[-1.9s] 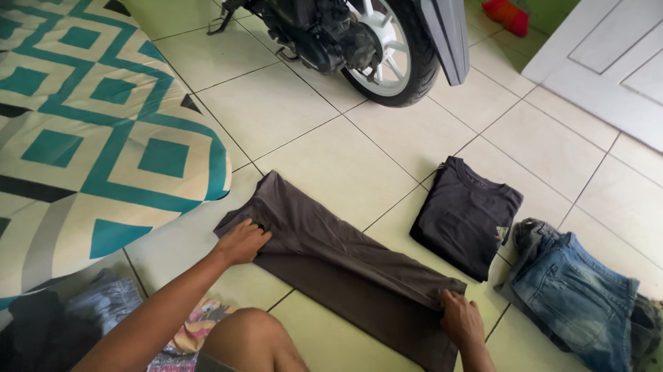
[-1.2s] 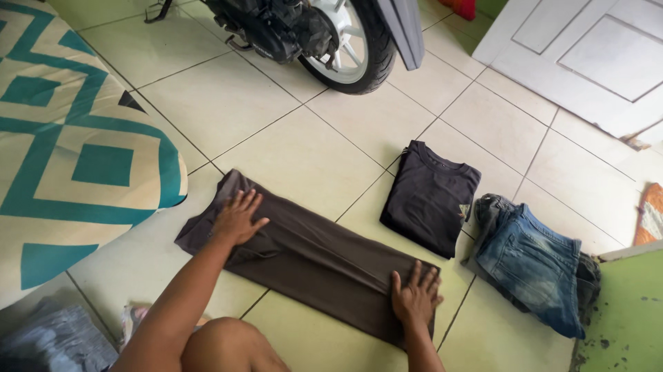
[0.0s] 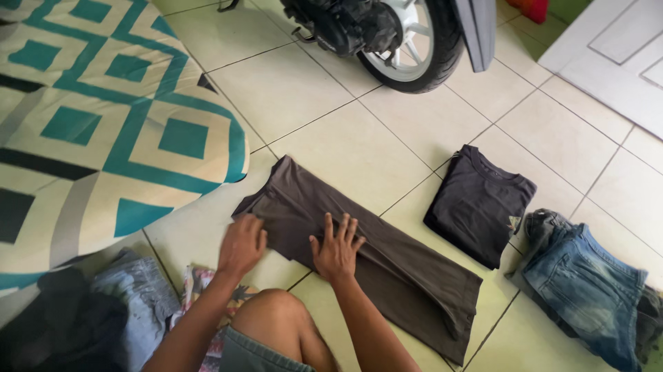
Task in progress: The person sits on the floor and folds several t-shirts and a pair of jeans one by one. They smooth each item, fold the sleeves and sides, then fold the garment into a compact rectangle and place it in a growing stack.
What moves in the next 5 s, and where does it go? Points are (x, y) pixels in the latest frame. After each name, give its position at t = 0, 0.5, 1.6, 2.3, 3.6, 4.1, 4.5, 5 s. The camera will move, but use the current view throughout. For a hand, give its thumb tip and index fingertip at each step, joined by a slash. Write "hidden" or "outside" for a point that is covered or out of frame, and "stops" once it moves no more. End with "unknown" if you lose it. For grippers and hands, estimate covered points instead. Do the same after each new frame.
gray-brown t-shirt: (360, 256) (353, 244) (360, 246) (326, 239) (326, 233) (344, 242) (416, 232) (513, 172)
left hand: (262, 232)/(256, 226) (347, 253)/(345, 237) (479, 326)/(476, 299) (305, 223)/(307, 198) (399, 235)/(420, 235) (394, 205)/(400, 208) (450, 168)/(455, 167) (489, 176)/(493, 178)
right hand: (312, 237)/(330, 215) (405, 236)/(423, 226) (490, 282)/(487, 281) (326, 180)/(341, 171) (369, 266)/(390, 245) (398, 267)/(408, 267) (508, 225)/(508, 220) (563, 221)/(558, 218)

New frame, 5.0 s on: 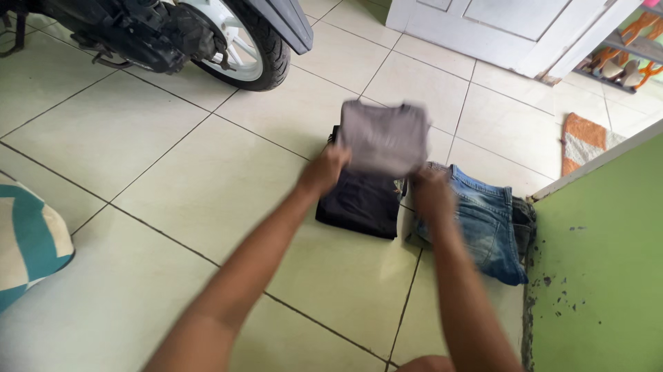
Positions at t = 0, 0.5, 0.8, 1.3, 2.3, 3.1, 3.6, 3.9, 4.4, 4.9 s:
gray-brown t-shirt: (381, 139) (366, 175) (370, 180) (373, 166) stops
left hand: (338, 160)/(343, 160) (323, 213)/(325, 215) (323, 212)/(325, 213) (257, 254)/(258, 254) outside outside outside outside outside outside
right hand: (420, 181)/(417, 179) (389, 233)/(383, 221) (389, 233)/(385, 228) (277, 248)/(274, 242) outside outside outside outside outside outside

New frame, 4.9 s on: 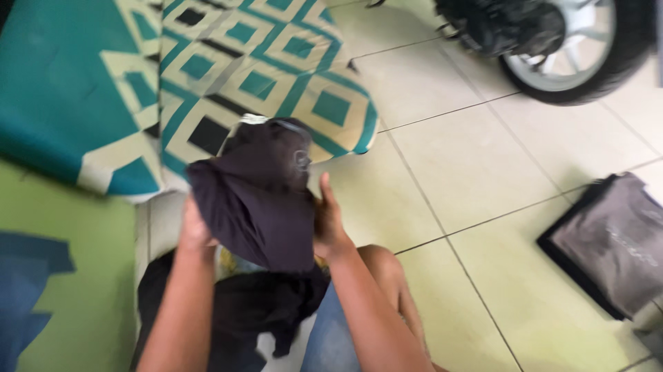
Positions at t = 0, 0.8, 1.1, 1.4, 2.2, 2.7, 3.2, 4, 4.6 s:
black t-shirt with white shoulder patches: (257, 194) (505, 232) (507, 233) (504, 238) (480, 272) (481, 273) (477, 264) (469, 283) (499, 298)
left hand: (210, 189)/(224, 172) (467, 235)/(446, 235) (482, 253)/(461, 244) (493, 257)/(471, 247) (463, 294)/(439, 276) (478, 224)/(459, 215) (460, 224)/(425, 223) (456, 282)/(431, 276) (512, 262)/(517, 274)
right hand: (322, 180)/(285, 184) (535, 244)/(564, 254) (516, 269)/(535, 277) (520, 281)/(526, 283) (526, 319)/(536, 320) (535, 245)/(549, 250) (562, 228)/(577, 230) (518, 335)/(534, 338) (610, 321)/(583, 309)

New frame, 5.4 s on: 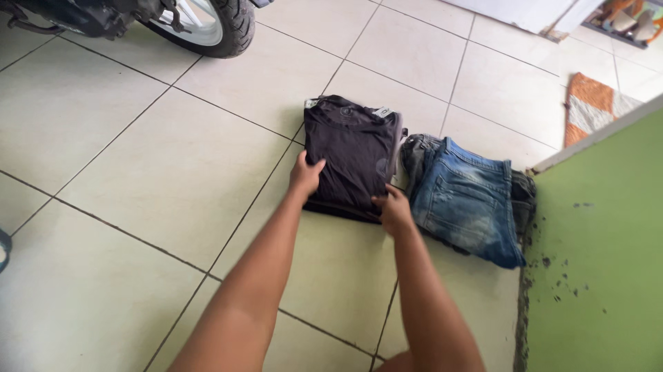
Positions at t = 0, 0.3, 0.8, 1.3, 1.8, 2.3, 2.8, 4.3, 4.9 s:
plain black t-shirt: outside outside outside outside outside outside outside hidden (216, 320)
left hand: (325, 153)/(305, 144) (318, 154)/(305, 146) (347, 171)/(338, 143) (350, 170)/(339, 142) (350, 172)/(332, 143) (317, 204)/(304, 176) outside outside (178, 272)/(167, 263)
right hand: (378, 190)/(383, 179) (375, 203)/(389, 194) (390, 120)/(401, 113) (389, 84)/(393, 90) (328, 108)/(332, 90) (335, 148)/(352, 127) outside outside (280, 234)/(283, 225)

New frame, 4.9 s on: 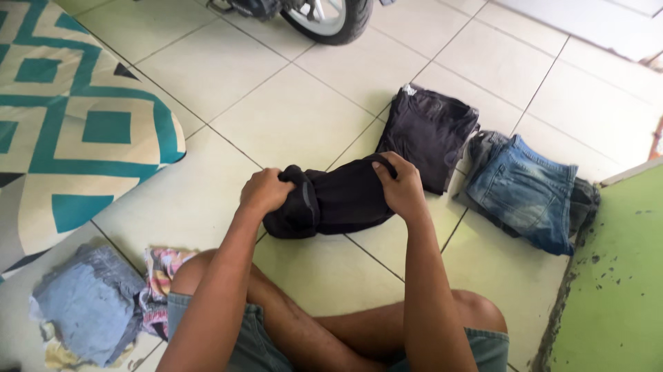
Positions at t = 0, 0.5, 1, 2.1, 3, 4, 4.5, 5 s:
plain black t-shirt: (331, 198) (342, 186) (345, 201) (381, 174) (354, 170) (376, 92) (393, 53) (314, 155)
left hand: (292, 184)/(282, 180) (254, 139)/(265, 133) (337, 179)/(342, 142) (359, 180)/(350, 172) (258, 132)/(246, 131) outside outside (163, 103)/(157, 113)
right hand: (376, 161)/(378, 157) (425, 176)/(422, 165) (363, 152)/(370, 145) (394, 87)/(410, 85) (447, 121)/(452, 107) outside outside unknown

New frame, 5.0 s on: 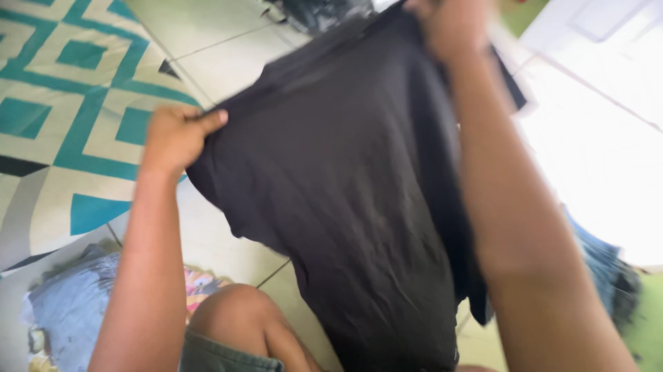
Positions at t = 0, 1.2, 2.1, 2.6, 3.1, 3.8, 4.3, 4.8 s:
black t-shirt with white shoulder patches: (476, 148) (476, 148) (486, 139) (490, 144) stops
plain black t-shirt: (357, 186) (330, 223) (327, 202) (339, 209) (359, 201) (354, 210) (342, 210) (357, 204)
left hand: (224, 119)/(215, 126) (349, 151)/(348, 139) (461, 141)/(445, 134) (378, 109)/(377, 101) (369, 104)/(361, 86) (228, 236)/(192, 219) (197, 252)/(198, 252) (201, 191)/(203, 186)

